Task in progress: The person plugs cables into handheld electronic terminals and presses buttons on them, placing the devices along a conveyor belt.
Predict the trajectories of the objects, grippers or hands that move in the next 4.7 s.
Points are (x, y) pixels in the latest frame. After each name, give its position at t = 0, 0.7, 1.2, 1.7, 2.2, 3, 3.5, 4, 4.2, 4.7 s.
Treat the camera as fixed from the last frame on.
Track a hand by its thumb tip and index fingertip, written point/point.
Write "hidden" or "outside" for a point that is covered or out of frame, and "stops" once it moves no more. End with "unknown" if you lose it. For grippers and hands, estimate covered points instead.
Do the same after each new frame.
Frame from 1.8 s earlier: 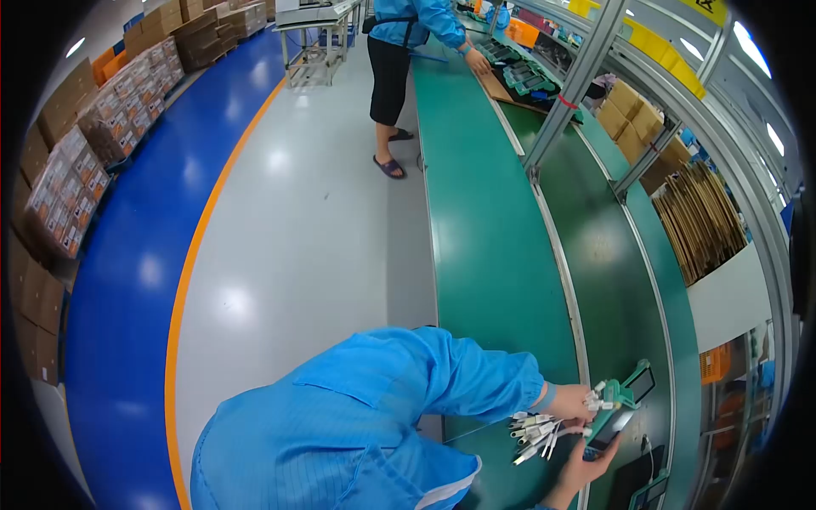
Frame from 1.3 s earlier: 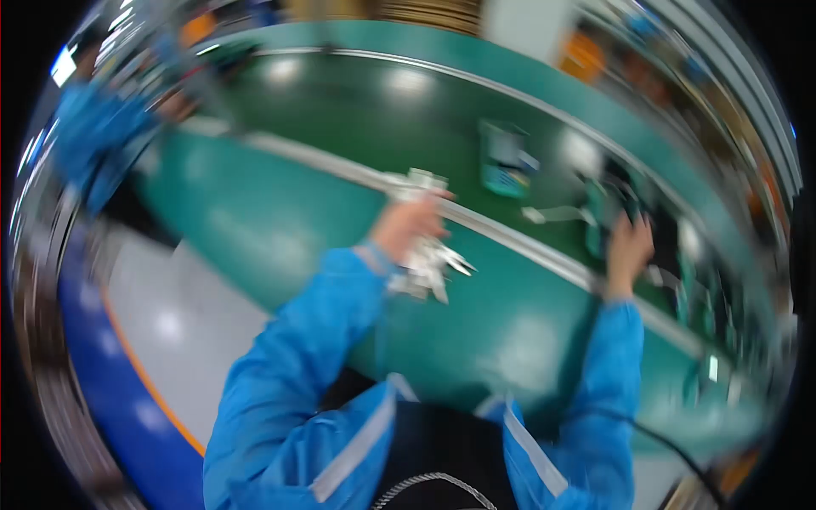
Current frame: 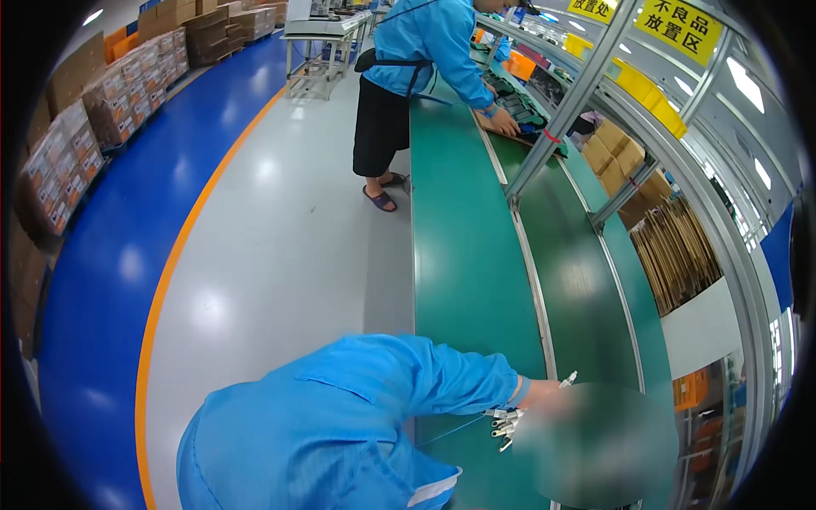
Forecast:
bundle of white cables: hidden (503, 432) (494, 441) (537, 416) (537, 424) (531, 409) (529, 423) (523, 466) (519, 460) (537, 402)
green handheld terminal: hidden hidden hidden (603, 459) outside stops
green handheld terminal: hidden hidden hidden hidden hidden hidden hidden (576, 469) (572, 465) (630, 429)

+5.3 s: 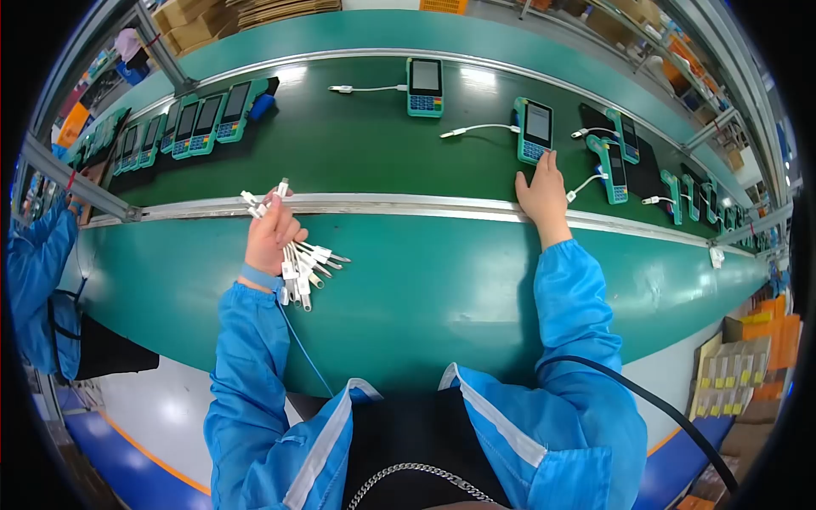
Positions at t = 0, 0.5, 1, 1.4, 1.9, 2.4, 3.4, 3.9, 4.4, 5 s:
bundle of white cables: (291, 249) (279, 249) (273, 246) (263, 248) (283, 265) (278, 274) (271, 275) (286, 275) (257, 261) (247, 260)
green handheld terminal: (236, 112) (236, 112) (236, 112) (236, 112) (261, 107) (294, 103) (333, 118) (298, 173) (362, 173) (461, 149)
left hand: (274, 196)/(289, 194) (270, 202)/(279, 202) (258, 198)/(271, 194) (248, 200)/(262, 196) (262, 216)/(274, 206) (269, 214)/(277, 219) (256, 219)/(261, 231) (271, 230)/(276, 226) (238, 213)/(246, 205) (233, 213)/(243, 204)
right hand: (520, 173)/(547, 152) (527, 175)/(550, 157) (632, 430)/(627, 455) (684, 509)/outside outside (248, 156)/(247, 116) (309, 164)/(320, 121) (279, 228)/(288, 174) (357, 214)/(394, 154) (502, 139)/(514, 117)

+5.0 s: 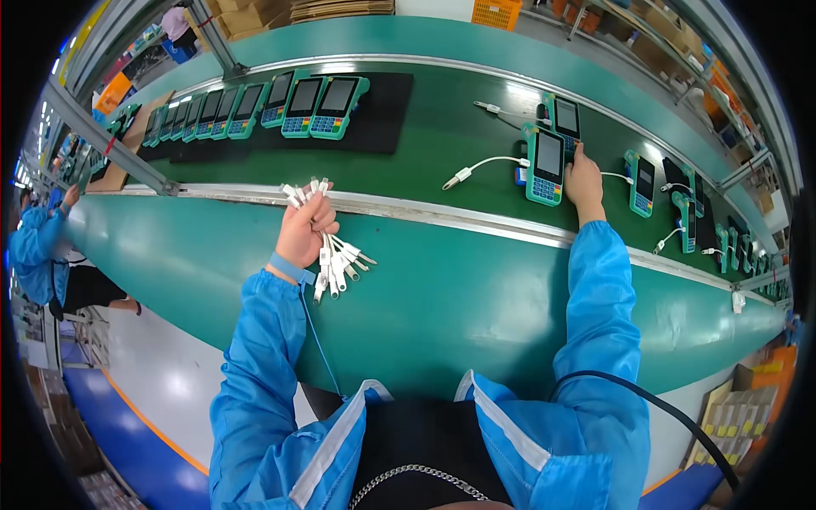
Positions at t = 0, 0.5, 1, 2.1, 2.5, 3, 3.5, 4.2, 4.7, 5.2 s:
bundle of white cables: (325, 242) (319, 240) (328, 259) (330, 244) (308, 216) (300, 219) (320, 235) (315, 240) (335, 256) (325, 244)
green handheld terminal: (337, 106) (337, 106) (350, 109) (342, 194) (476, 108) (496, 124) stops
green handheld terminal: (302, 106) (302, 106) (302, 106) (302, 106) (302, 106) (302, 106) (302, 106) (387, 92) (353, 159) (353, 165)
left hand: (318, 193)/(329, 186) (316, 193)/(328, 185) (328, 197)/(326, 209) (323, 190)/(334, 190) (285, 169)/(297, 163) (286, 172)/(305, 162) (308, 174)/(322, 175) (312, 180)/(318, 188) (340, 195)/(343, 207) (323, 192)/(334, 197)
right hand: (570, 163)/(581, 143) (573, 148)/(586, 133) (337, 127)/(365, 86) (377, 224)/(393, 170) (475, 121)/(502, 117) (566, 218)/(587, 199) (541, 200)/(574, 168) (379, 111)/(409, 77) (336, 198)/(360, 149) (353, 199)/(362, 151)

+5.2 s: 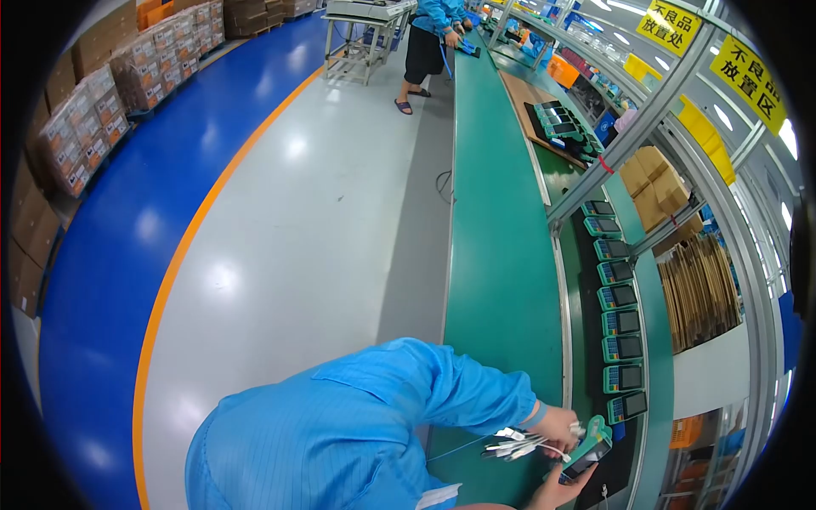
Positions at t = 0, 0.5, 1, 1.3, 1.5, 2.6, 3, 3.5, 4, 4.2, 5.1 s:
bundle of white cables: (529, 442) (540, 436) (534, 442) (534, 446) (533, 449) (523, 452) (524, 448) (521, 450) (530, 443) (539, 436) (542, 432)
green handheld terminal: (587, 453) outside stops
green handheld terminal: (627, 407) (627, 407) (627, 407) (627, 407) (627, 407) (590, 463) (586, 461) (590, 454) (593, 464) (618, 505) outside
left hand: (573, 442)/(567, 447) (575, 426)/(577, 428) (579, 440)/(577, 441) unknown
right hand: (565, 461)/(598, 461) outside outside unknown

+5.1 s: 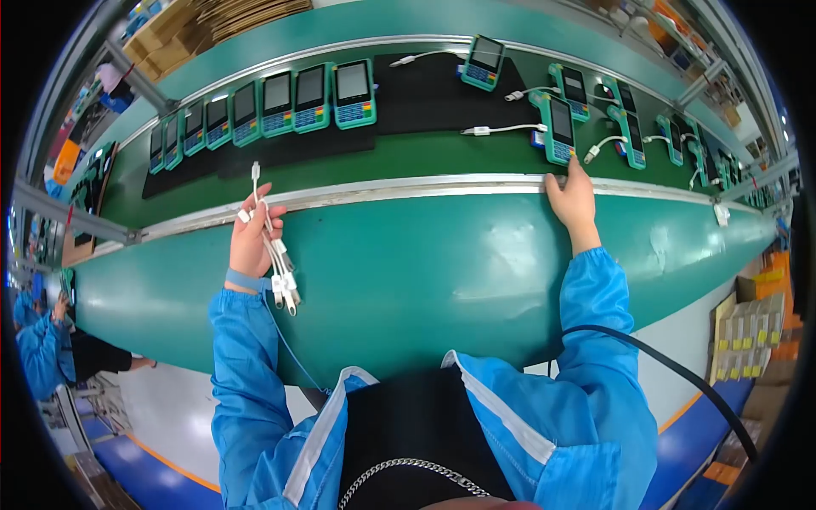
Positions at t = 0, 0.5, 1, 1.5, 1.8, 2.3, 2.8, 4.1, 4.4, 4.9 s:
bundle of white cables: (272, 249) (266, 256) (263, 249) (259, 258) (268, 267) (249, 254) (238, 235) (222, 259) (227, 267) (246, 233)
green handheld terminal: (354, 93) (359, 91) (314, 92) (332, 92) (297, 161) (315, 158) (458, 97) stops
green handheld terminal: (311, 97) (311, 97) (311, 97) (311, 97) (311, 97) (311, 97) (311, 97) (269, 144) (250, 177) (268, 143)
left hand: (260, 203)/(267, 188) (258, 211)/(268, 190) (257, 200)/(262, 200) (252, 206)/(255, 211) (264, 213)/(269, 217) (237, 203)/(253, 205) (236, 222)/(236, 189) (212, 214)/(220, 221) (223, 219)/(230, 224) (231, 196)/(245, 200)
right hand: (552, 175)/(575, 157) (340, 132)/(363, 77) (289, 129)/(317, 79) (312, 125)/(334, 92) (280, 208)/(293, 157) (311, 196)/(325, 143) (492, 90)/(507, 75) (256, 188)/(265, 141) (248, 219)/(240, 173) (271, 166)/(269, 122)

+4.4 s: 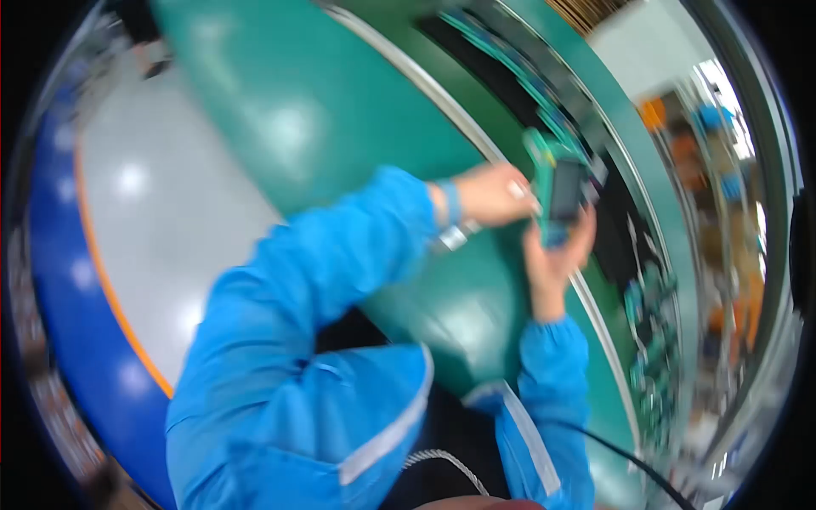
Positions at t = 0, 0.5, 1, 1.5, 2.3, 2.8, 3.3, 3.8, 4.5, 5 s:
bundle of white cables: (469, 223) (498, 209) (489, 190) (488, 189) (471, 172) (465, 169) (449, 190) (443, 153) (453, 143) (436, 126)
green handheld terminal: (560, 191) (592, 194) (638, 211) (647, 221) stops
green handheld terminal: (594, 140) (594, 140) (594, 140) (594, 140) (607, 157) (618, 169) (545, 158) (607, 202) (619, 233) (619, 233)
left hand: (539, 208)/(527, 210) (536, 180)/(536, 196) (527, 162)/(530, 169) (520, 153)/(530, 158) (512, 144)/(518, 146) (512, 136)/(509, 140) (514, 161)/(510, 167) (487, 118)/(495, 123) (485, 120)/(497, 113) (476, 97)/(489, 111)
right hand: (534, 223)/(586, 205) (588, 221)/(628, 210) (639, 212)/(646, 215) (621, 316)/(640, 319) (576, 164)/(624, 161) (598, 182)/(622, 178) (514, 182)/(566, 168) (584, 211)/(617, 216) (629, 245)/(645, 238) (566, 140)/(605, 133)

